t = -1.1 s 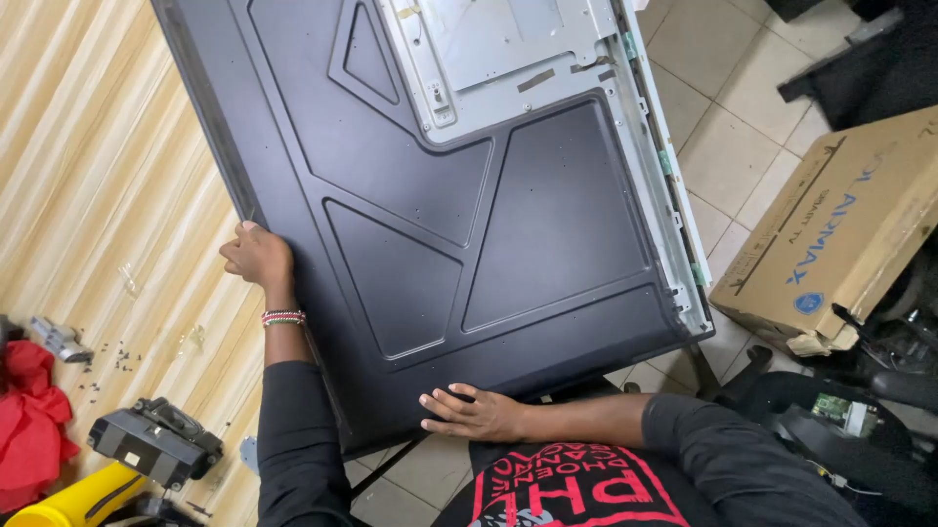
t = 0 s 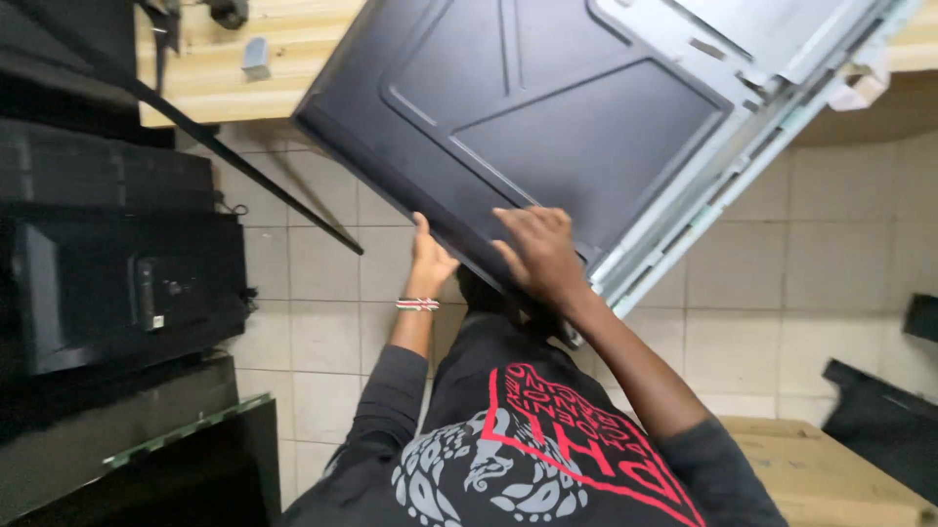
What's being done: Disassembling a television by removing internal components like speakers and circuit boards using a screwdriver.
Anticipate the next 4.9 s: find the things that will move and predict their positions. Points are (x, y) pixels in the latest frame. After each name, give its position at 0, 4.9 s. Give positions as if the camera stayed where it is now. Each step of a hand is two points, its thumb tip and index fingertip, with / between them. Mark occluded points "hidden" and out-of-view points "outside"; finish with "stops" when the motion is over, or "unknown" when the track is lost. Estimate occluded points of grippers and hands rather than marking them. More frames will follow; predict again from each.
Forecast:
flat-screen TV panel with black metal back: (601, 117) outside
left hand: (418, 202)/(449, 211) (488, 261)/(512, 287)

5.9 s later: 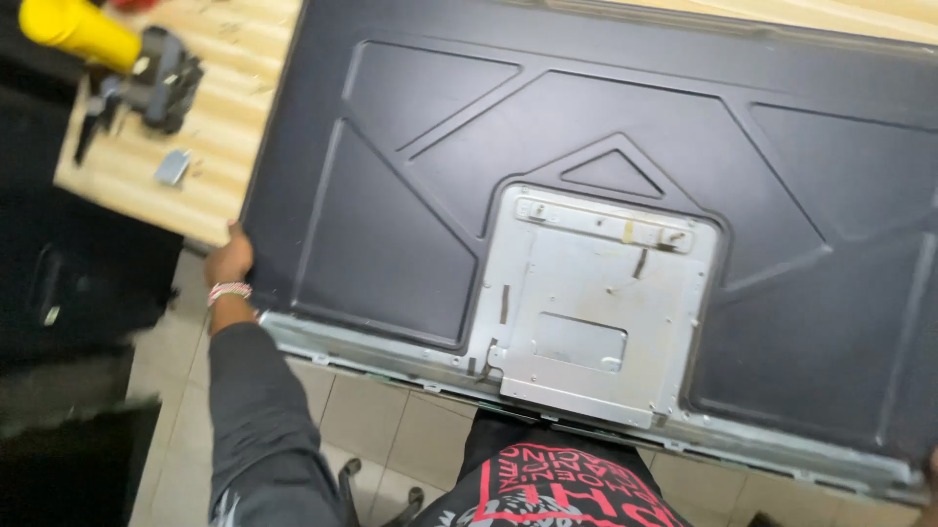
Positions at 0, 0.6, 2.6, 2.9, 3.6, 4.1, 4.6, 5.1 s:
flat-screen TV panel with black metal back: (601, 234) (551, 249) hidden (548, 283) (228, 375) stops
long green circuit board strip: hidden (545, 420) (545, 420) (545, 420) (552, 417) (551, 401) (580, 399) (568, 396)
left hand: (230, 222)/(225, 253) (193, 231)/(192, 273) (308, 396)/(342, 422) (613, 491)/(620, 491) (636, 467)/(632, 459) (640, 454)/(641, 436) (620, 475)/(624, 460) (505, 431)/(514, 420)

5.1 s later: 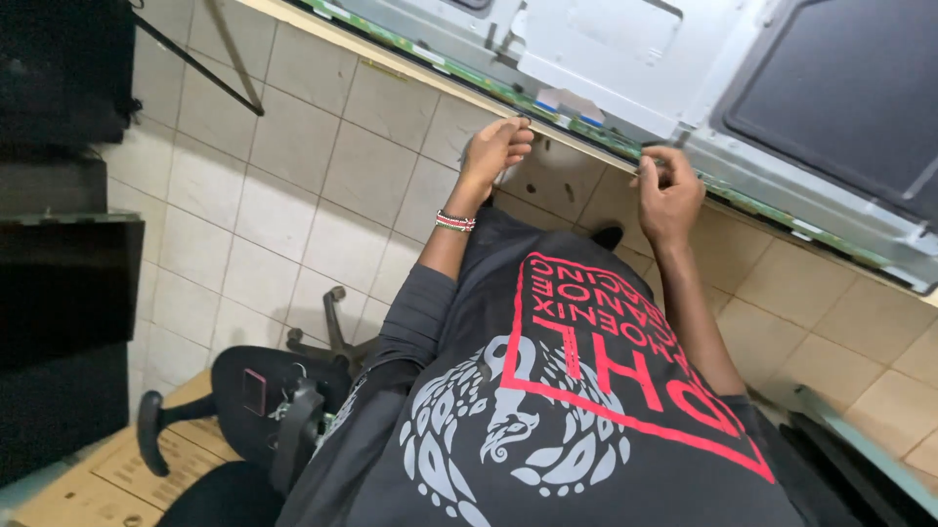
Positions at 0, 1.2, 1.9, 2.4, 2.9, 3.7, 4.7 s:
long green circuit board strip: (586, 127) (563, 122) (486, 86) (487, 92) (495, 86) (480, 78) (495, 82)
left hand: (515, 123)/(527, 122) (345, 64)/(365, 66) outside outside outside outside outside
right hand: (648, 157)/(644, 148) (416, 41)/(430, 32) (371, 34)/(374, 11) (378, 29)/(370, 21) (382, 25)/(375, 9) (383, 9)/(375, 12) (377, 19)/(376, 10)

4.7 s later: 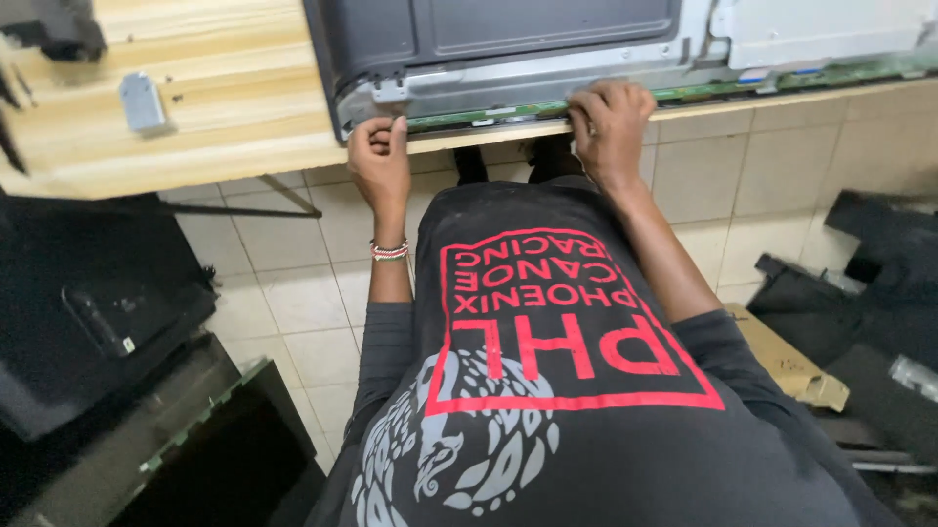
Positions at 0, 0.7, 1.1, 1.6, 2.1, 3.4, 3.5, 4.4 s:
long green circuit board strip: (703, 92) (768, 91) (796, 88) (792, 91) (794, 93) (795, 88) (795, 88) (865, 83)
left hand: (398, 121)/(391, 126) (514, 105)/(512, 119) (790, 85)/(750, 87) (804, 76)/(775, 81) (802, 76)/(782, 76) (746, 110)/(747, 111) (757, 114)/(755, 112) (750, 98)/(739, 97)
right hand: (569, 104)/(570, 98) (810, 106)/(823, 90) (848, 78)/(840, 66) (833, 71)/(822, 74) (833, 67)/(822, 78) (907, 101)/(871, 112) (901, 110)/(869, 121) outside

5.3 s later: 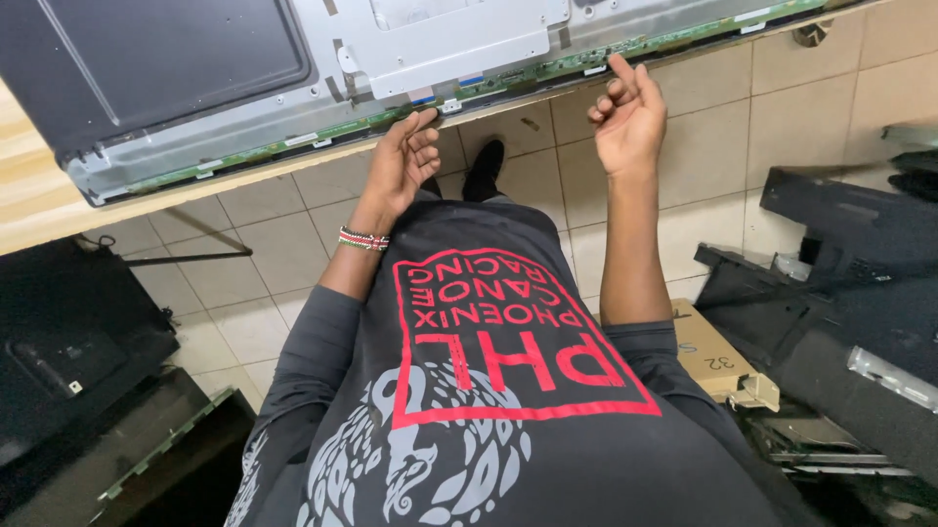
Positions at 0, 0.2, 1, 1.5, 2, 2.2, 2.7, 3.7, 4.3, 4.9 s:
left hand: (415, 117)/(435, 112) (417, 119)/(437, 115) (390, 156)/(399, 151) (350, 275)/(358, 280) (364, 195)/(374, 206) (415, 82)/(427, 99) outside outside outside outside
right hand: (638, 69)/(612, 57) (623, 78)/(603, 66) (575, 97)/(565, 106) (589, 105)/(569, 121) (609, 102)/(582, 114) (613, 130)/(592, 136) (530, 328)/(520, 328) (495, 331)/(492, 331) (502, 301)/(502, 300) (526, 305)/(518, 305)

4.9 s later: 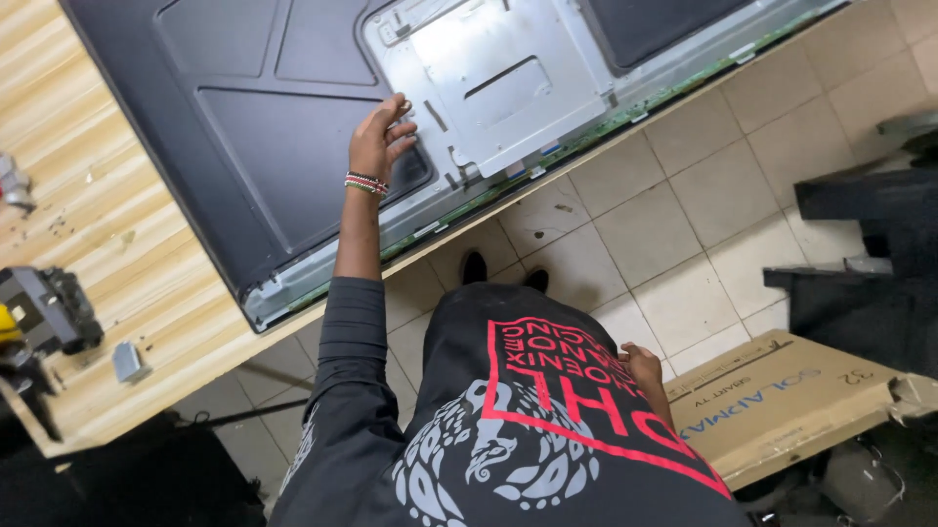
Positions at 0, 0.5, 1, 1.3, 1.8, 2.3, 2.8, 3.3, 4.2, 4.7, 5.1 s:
left hand: (392, 103)/(404, 98) (431, 115)/(418, 108) (506, 281)/(511, 254) (489, 233)/(491, 252) (496, 223)/(495, 237) (489, 249)/(480, 251) (439, 299)/(442, 307) (498, 301)/(488, 294) (540, 292)/(541, 297) (576, 355)/(577, 358) (550, 397)/(558, 403)
right hand: (628, 345)/(619, 349) (631, 355)/(626, 359) (620, 343)/(620, 339) (627, 339)/(626, 338) (619, 352)/(617, 349) (623, 345)/(620, 343) (641, 292)/(636, 295) (670, 86)/(665, 88) (778, 31)/(792, 5) (627, 182)/(616, 180) (586, 216)/(570, 204)

